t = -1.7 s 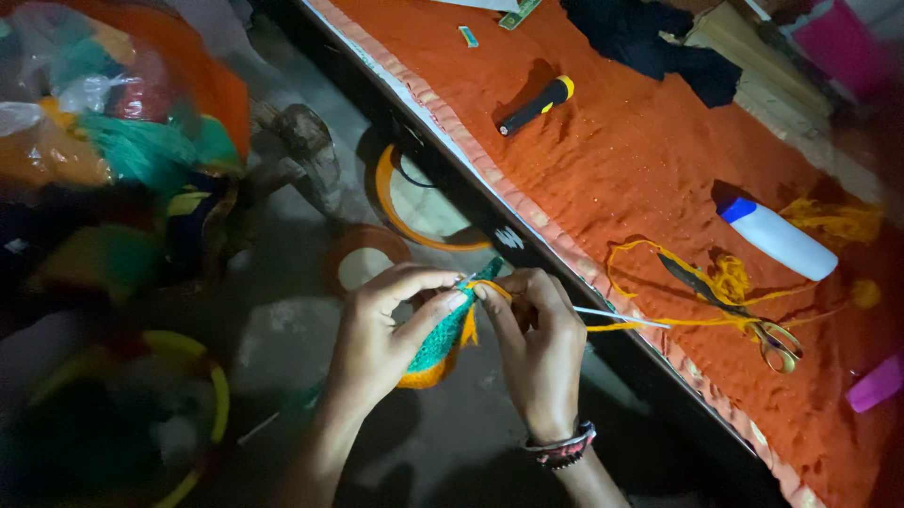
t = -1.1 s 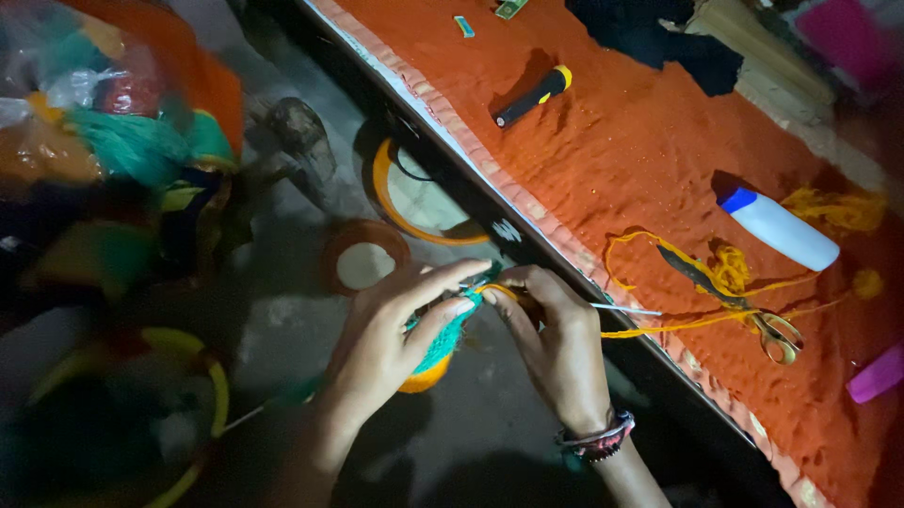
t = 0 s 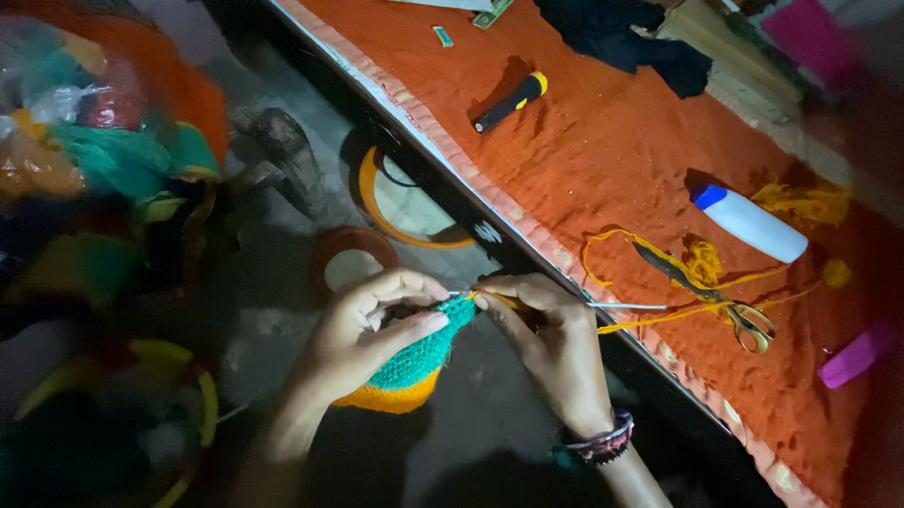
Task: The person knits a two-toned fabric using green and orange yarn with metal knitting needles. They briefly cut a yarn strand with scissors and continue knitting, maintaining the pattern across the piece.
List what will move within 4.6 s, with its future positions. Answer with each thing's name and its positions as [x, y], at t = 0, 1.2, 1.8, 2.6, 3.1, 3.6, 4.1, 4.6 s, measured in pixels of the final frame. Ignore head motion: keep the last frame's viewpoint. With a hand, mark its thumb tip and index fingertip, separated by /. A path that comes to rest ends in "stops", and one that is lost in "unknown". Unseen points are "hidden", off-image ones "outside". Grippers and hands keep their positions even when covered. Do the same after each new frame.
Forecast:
green and orange knitted fabric: [410, 365] [410, 377] [414, 386] [406, 375] [411, 385] [418, 367] [413, 372] [328, 374]
metal knitting needle: [590, 303] hidden hidden [618, 250] [552, 272] [516, 280] [490, 257] [507, 250]
metal knitting needle: [237, 411] [177, 382] [245, 393] [220, 394] [238, 397] [256, 400] [227, 411] [217, 394]
orange yarn strand: [624, 326] [625, 324] [637, 323] [639, 318] [627, 319] [647, 318] [653, 313] [625, 304]
left hand: [439, 323]/[447, 296] [452, 317]/[455, 292] [454, 318]/[474, 295] [451, 311]/[460, 292] [456, 324]/[469, 289] [445, 299]/[455, 277] [440, 290]/[447, 268] [468, 321]/[462, 312]
right hand: [485, 307]/[483, 287] [481, 312]/[472, 302] [503, 299]/[493, 294] [491, 310]/[488, 282] [480, 318]/[473, 296] [501, 312]/[495, 273] [518, 318]/[512, 303] [471, 316]/[461, 291]

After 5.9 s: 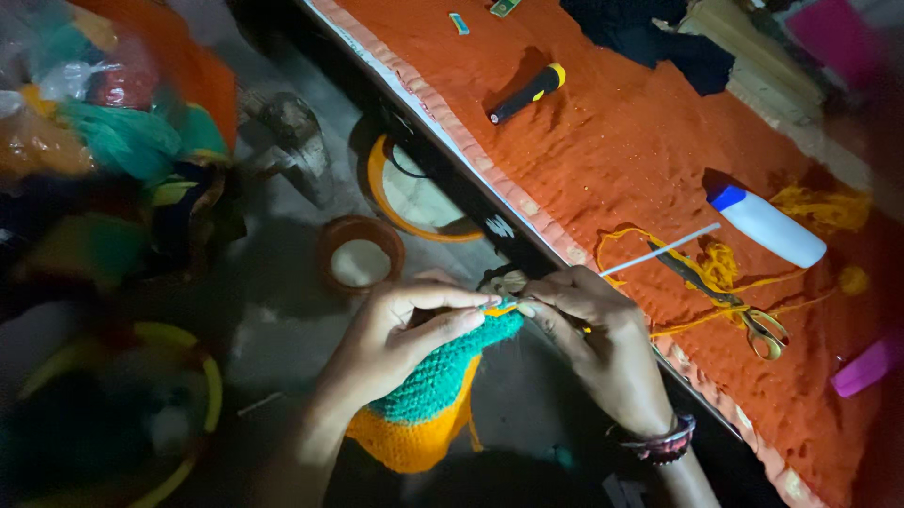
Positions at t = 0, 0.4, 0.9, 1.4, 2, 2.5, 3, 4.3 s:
green and orange knitted fabric: [427, 389] [441, 372] [444, 368] [438, 377] [424, 379] [438, 351] [441, 382] [446, 371]
metal knitting needle: [614, 268] [636, 299] [636, 300] [621, 305] [611, 311] [610, 312] [619, 320] hidden
metal knitting needle: [266, 401] [250, 414] [270, 427] [259, 417] [246, 406] [247, 311] [254, 393] [232, 362]
orange yarn strand: [668, 330] [664, 333] [657, 330] [653, 334] stops
left hand: [479, 320]/[493, 300] [473, 292]/[478, 268] [477, 295]/[488, 271] [475, 301]/[478, 284] [468, 315]/[479, 292] [475, 319]/[478, 303] [483, 341]/[483, 323] [481, 321]/[493, 296]
right hand: [532, 314]/[525, 288] [526, 299]/[534, 281] [519, 300]/[527, 280] [516, 304]/[523, 286] [522, 317]/[518, 304] [509, 324]/[506, 311] [518, 323]/[509, 313] [518, 313]/[497, 308]

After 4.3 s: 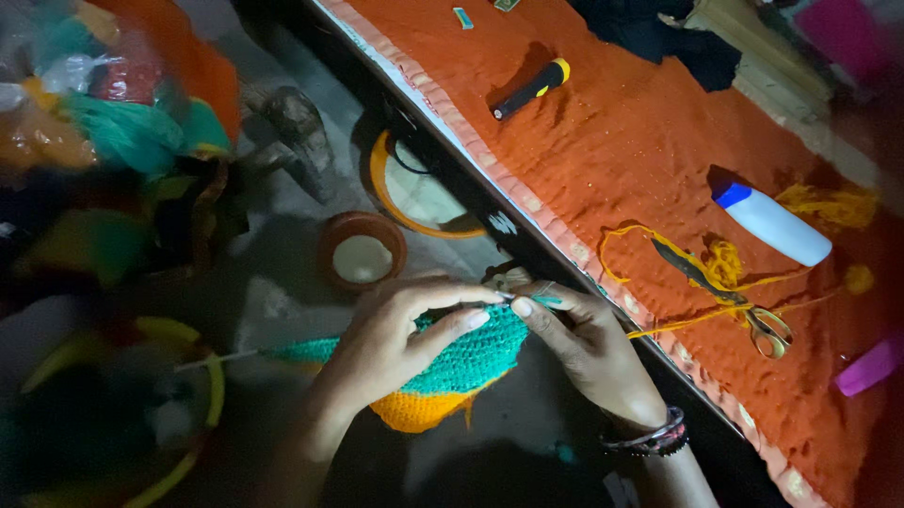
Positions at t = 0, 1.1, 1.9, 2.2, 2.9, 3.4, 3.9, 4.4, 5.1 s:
green and orange knitted fabric: [449, 367] [433, 369] [449, 398] [452, 370] [444, 363] [442, 403] [434, 384] [445, 368] [444, 376]
metal knitting needle: hidden [662, 261] [592, 274] [545, 248] [476, 240] [580, 263] [624, 279] [623, 306] [623, 308]
metal knitting needle: [237, 356] [251, 368] [298, 383] [303, 389] [247, 377] [298, 387] [276, 396] [275, 403] [255, 399]
orange yarn strand: [651, 332] [676, 322] [659, 323] [686, 319] [677, 320] [672, 316] [677, 323] [660, 330] [659, 326]
left hand: [485, 317]/[497, 292] [477, 309]/[483, 289] [491, 330]/[509, 298] [479, 296]/[488, 267] [484, 305]/[487, 282] [490, 351]/[513, 314] [478, 312]/[485, 299] [478, 290]/[477, 272] [481, 298]/[492, 283]
right hand: [522, 310]/[501, 305] [516, 311]/[537, 272] [512, 328]/[504, 292] [537, 320]/[548, 265] [534, 309]/[527, 286] [531, 330]/[520, 310] [536, 308]/[537, 290] [531, 294]/[540, 289] [532, 299]/[532, 286]

